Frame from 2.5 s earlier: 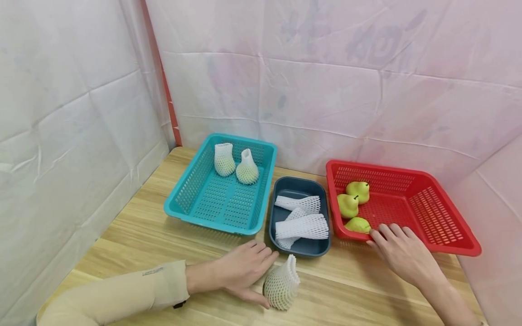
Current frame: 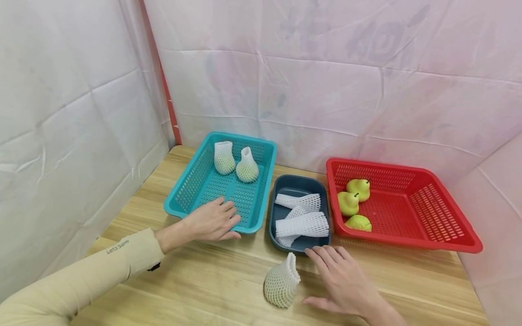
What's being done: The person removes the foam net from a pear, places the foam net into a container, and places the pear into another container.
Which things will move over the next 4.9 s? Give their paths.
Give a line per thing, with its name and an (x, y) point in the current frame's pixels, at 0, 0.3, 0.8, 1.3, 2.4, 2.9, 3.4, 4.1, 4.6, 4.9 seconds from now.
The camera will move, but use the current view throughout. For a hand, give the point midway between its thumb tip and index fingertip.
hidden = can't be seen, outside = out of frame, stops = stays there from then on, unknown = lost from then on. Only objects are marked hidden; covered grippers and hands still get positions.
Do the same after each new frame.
white foam net: (283, 282) (283, 282) (283, 282) (276, 281) (278, 280) (278, 278) (280, 276) (282, 274) (281, 271) (282, 268)
right hand: (313, 280) (303, 283) (295, 288) (283, 293) (286, 293) (287, 290) (290, 290) (291, 287) (293, 285) (293, 281)

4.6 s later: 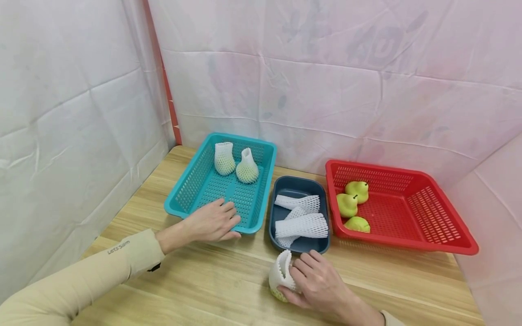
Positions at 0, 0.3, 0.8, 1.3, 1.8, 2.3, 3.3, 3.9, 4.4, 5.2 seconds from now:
white foam net: (281, 272) (282, 268) (286, 255) (294, 240) (310, 225) (308, 213) (292, 204) (289, 207) (290, 208) (297, 210)
right hand: (293, 285) (293, 281) (302, 266) (316, 250) (338, 236) (339, 221) (316, 204) (309, 208) (308, 215) (308, 239)

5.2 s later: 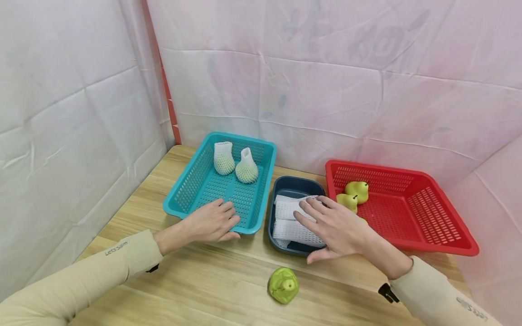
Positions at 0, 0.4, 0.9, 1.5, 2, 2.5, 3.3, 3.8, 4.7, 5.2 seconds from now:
green pear: (283, 285) (283, 285) (283, 285) (283, 286) (281, 292) (280, 293) (285, 284) (299, 271) (334, 231) (356, 213)
right hand: (308, 239) (304, 264) (297, 289) (291, 294) (286, 301) (285, 301) (292, 290) (308, 276) (342, 234) (367, 215)

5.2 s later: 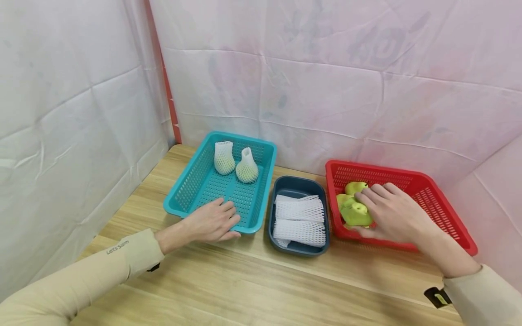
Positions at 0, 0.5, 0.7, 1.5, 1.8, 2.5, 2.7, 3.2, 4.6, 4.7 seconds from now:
green pear: (356, 213) (375, 204) (377, 203) (369, 210) (367, 214) (367, 213) (368, 212) (380, 220) stops
right hand: (367, 214) (388, 207) (389, 207) (382, 217) (378, 217) (379, 216) (381, 212) (385, 203) (383, 242) (383, 242)

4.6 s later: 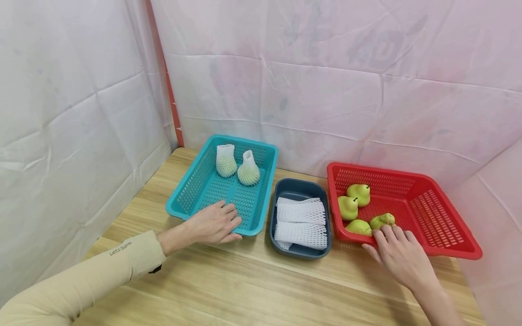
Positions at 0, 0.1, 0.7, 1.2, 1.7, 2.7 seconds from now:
left hand: (242, 234) (243, 234) (243, 234) (245, 231) (254, 206) (250, 168)

